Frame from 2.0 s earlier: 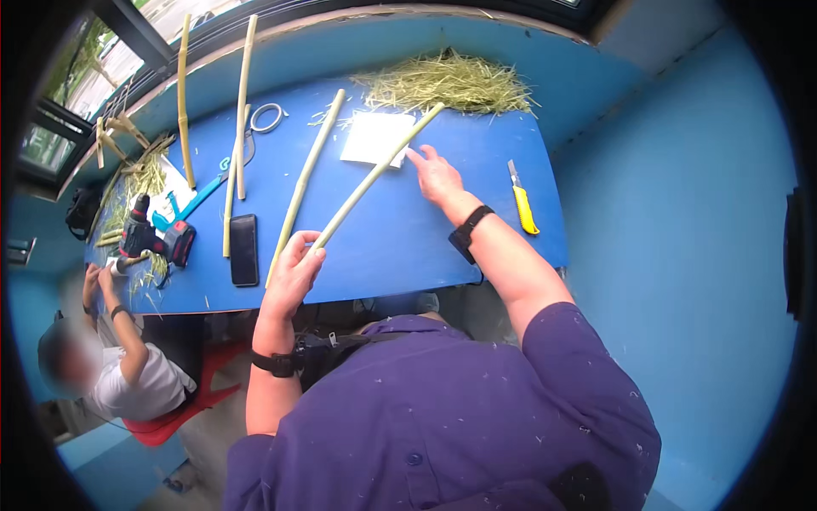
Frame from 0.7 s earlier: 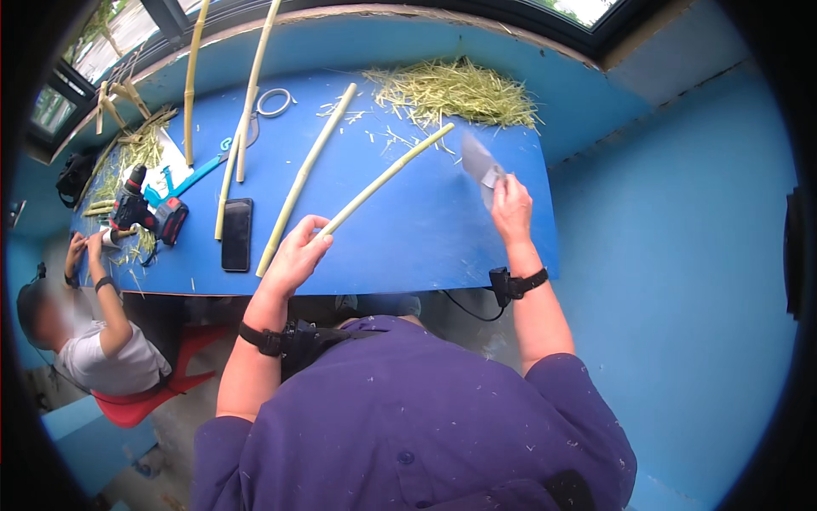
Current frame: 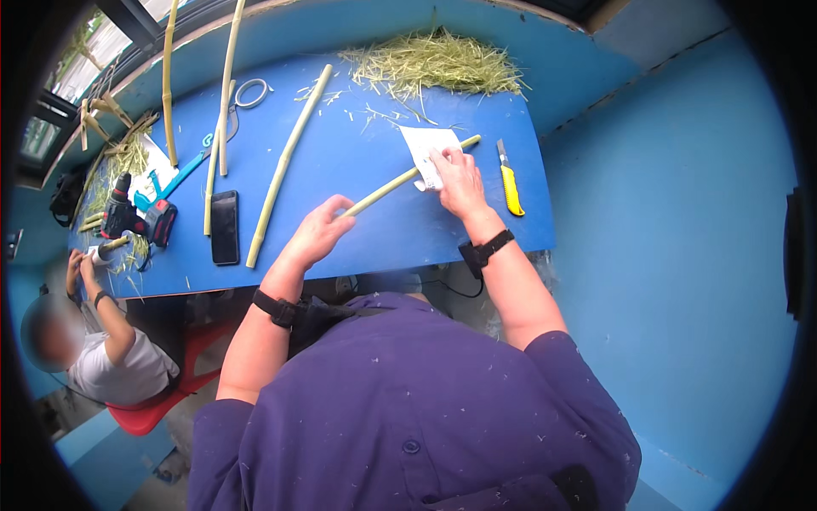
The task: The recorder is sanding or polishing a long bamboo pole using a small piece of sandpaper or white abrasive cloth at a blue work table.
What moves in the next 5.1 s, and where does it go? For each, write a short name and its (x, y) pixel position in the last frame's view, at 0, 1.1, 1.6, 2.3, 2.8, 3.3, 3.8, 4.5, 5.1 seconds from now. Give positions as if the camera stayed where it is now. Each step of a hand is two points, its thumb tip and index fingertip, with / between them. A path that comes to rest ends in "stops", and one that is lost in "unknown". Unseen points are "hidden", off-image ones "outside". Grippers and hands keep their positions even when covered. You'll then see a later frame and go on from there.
short bamboo pole: (397, 181) (385, 183) (389, 192) (393, 191) (390, 193) (395, 197) stops
white sandpaper sheet: (431, 153) (436, 157) (447, 163) (391, 192) (433, 170) (401, 192) (431, 179) (468, 167) (441, 182)
left hand: (352, 223)/(351, 214) (330, 219)/(323, 220) (326, 225)/(323, 218) (331, 225)/(324, 220) (332, 227)/(322, 222) (332, 233)/(324, 226) (331, 226)/(322, 216) stops
right hand: (443, 184)/(432, 155) (450, 181)/(436, 153) (456, 185)/(446, 161) (400, 214)/(384, 197) (434, 193)/(429, 172) (408, 213)/(395, 191) (431, 199)/(425, 174) (469, 190)/(460, 161) (439, 204)/(433, 176)

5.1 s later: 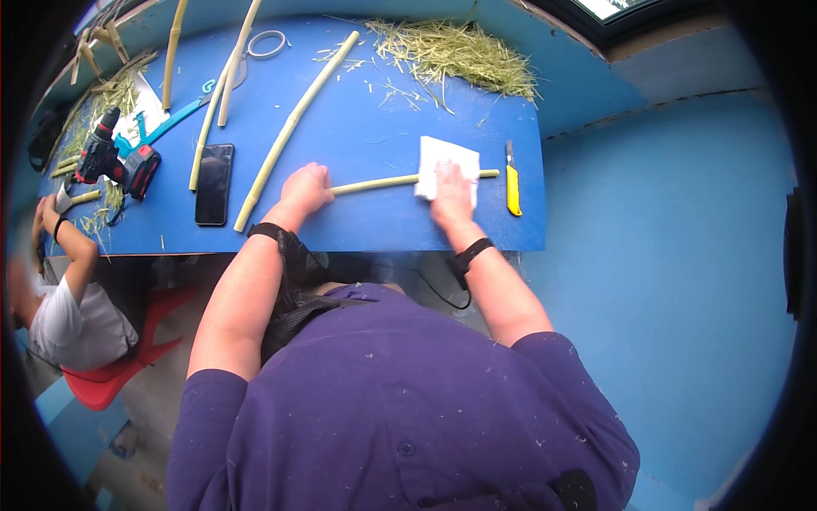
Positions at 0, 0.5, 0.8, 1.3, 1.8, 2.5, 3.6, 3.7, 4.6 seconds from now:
short bamboo pole: (401, 180) (404, 179) (403, 181) (405, 181) (390, 159) (388, 166) stops
white sandpaper sheet: (448, 170) (407, 180) (482, 166) (366, 185) (359, 170) (388, 166) (440, 151) (405, 159) (451, 148)
left hand: (328, 197)/(323, 188) (326, 200)/(321, 189) (326, 200)/(320, 189) (326, 195)/(321, 187) (311, 185)/(303, 178) (315, 193)/(306, 180) stops
right hand: (440, 191)/(439, 162) (403, 202)/(393, 175) (474, 188)/(473, 158) (356, 209)/(347, 182) (355, 193)/(343, 169) (383, 187)/(380, 160) (435, 174)/(434, 144) (401, 182)/(399, 154) (451, 170)/(447, 140)

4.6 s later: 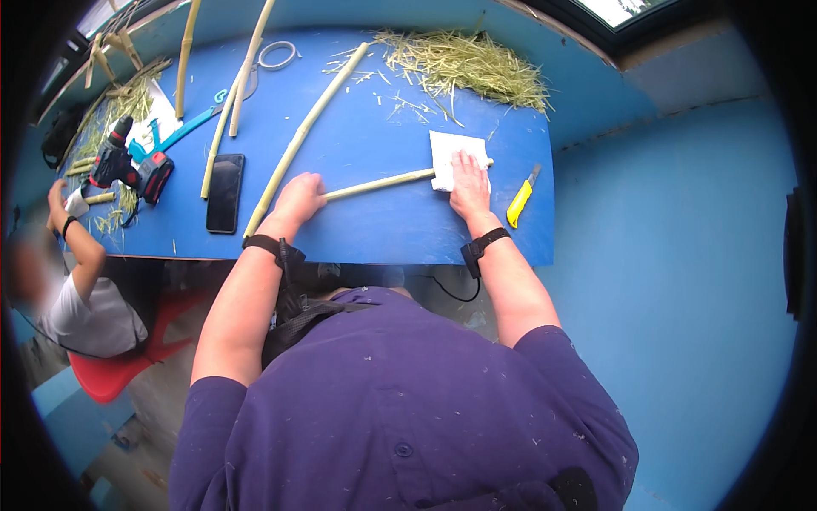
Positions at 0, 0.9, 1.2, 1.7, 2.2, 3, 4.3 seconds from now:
white sandpaper sheet: (460, 161) (422, 177) (468, 163) (427, 173) (452, 176) (446, 166) (457, 167)
right hand: (460, 183)/(456, 153) (428, 196)/(423, 170) (474, 181)/(471, 156) (428, 193)/(422, 169) (447, 193)/(441, 170) (438, 185)/(434, 160) (457, 182)/(452, 160)

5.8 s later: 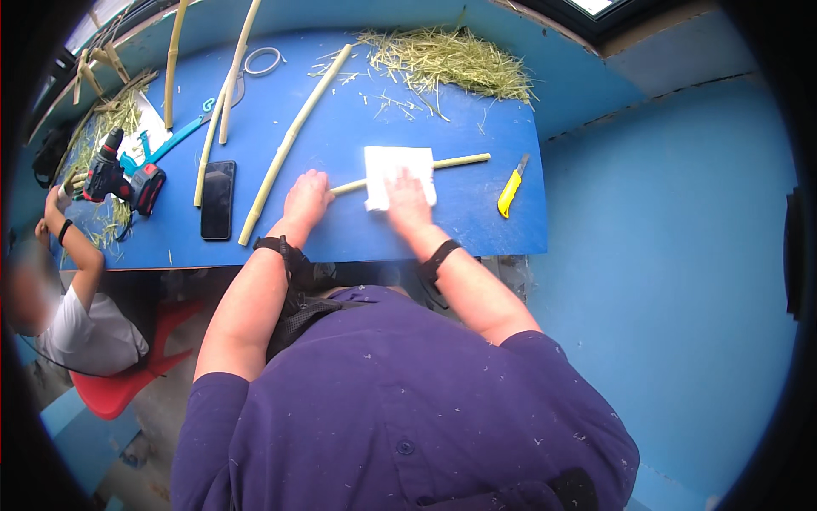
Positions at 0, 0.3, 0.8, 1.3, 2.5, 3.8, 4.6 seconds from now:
short bamboo pole: (398, 174) (398, 175) (401, 176) (393, 174) (380, 208) (401, 180) (404, 178)
white sandpaper sheet: (400, 176) (387, 181) (463, 160) (420, 166) (322, 164) (401, 142) (385, 184)
left hand: (329, 197)/(321, 191) (328, 200)/(319, 193) (328, 200)/(323, 192) (324, 200)/(318, 189) (315, 235)/(308, 227) (333, 205)/(327, 195) (336, 198)/(330, 192)
right hand: (393, 197)/(385, 173) (388, 204)/(376, 181) (461, 180)/(458, 151) (417, 186)/(411, 161) (337, 156)/(331, 158) (417, 146)/(407, 130) (379, 207)/(373, 182)

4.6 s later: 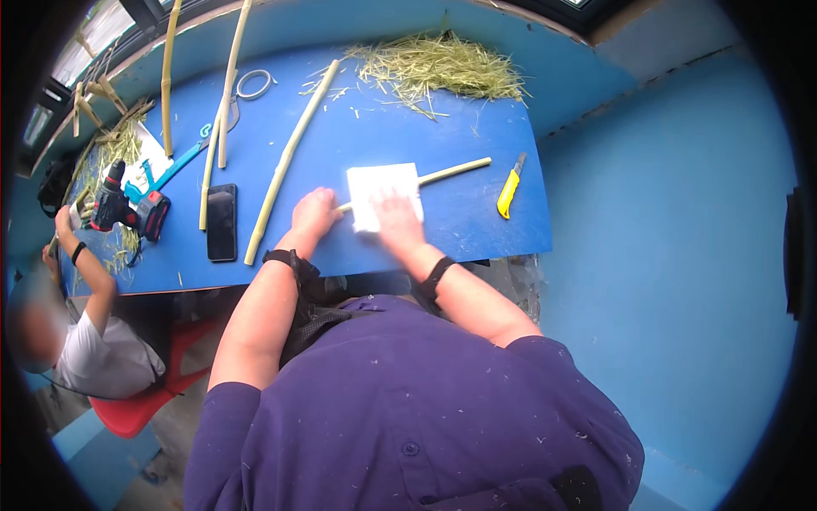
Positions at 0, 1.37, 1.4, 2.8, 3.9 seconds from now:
short bamboo pole: (402, 188) (402, 190) (402, 189) (388, 180) (391, 184)
white sandpaper sheet: (384, 195) (392, 191) (398, 189) (363, 197) (357, 200)
left hand: (337, 213)/(330, 207) (335, 217)/(329, 209) (335, 218)/(329, 210) (319, 213)/(316, 207) (319, 214)/(315, 209)
right hand: (380, 218)/(372, 194) (399, 212)/(390, 190) (409, 208)/(400, 186) (367, 216)/(355, 196) (359, 221)/(348, 201)

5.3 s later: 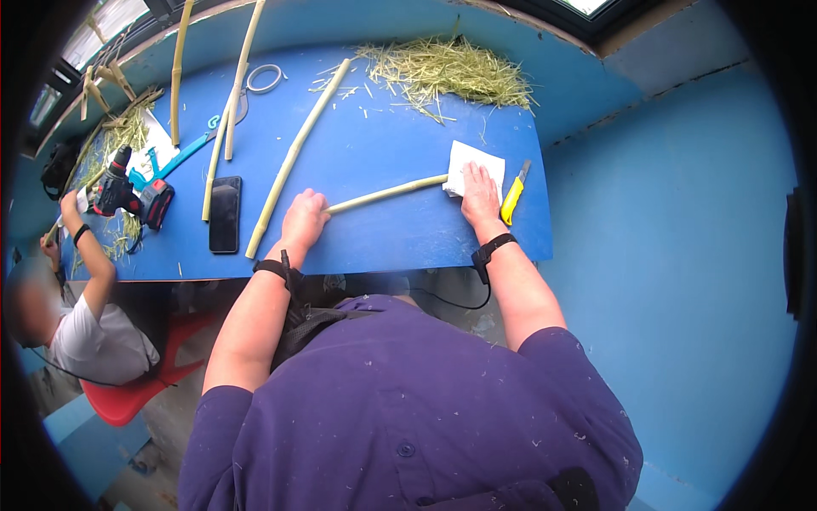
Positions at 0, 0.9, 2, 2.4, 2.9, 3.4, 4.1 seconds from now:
white sandpaper sheet: (475, 171) (357, 201) (421, 179) (404, 185) (474, 162) (386, 190) (477, 165)
right hand: (470, 189)/(468, 165) (351, 225)/(341, 199) (414, 199)/(412, 175) (402, 204)/(397, 182) (469, 180)/(466, 156) (381, 212)/(374, 188) (471, 184)/(468, 159)

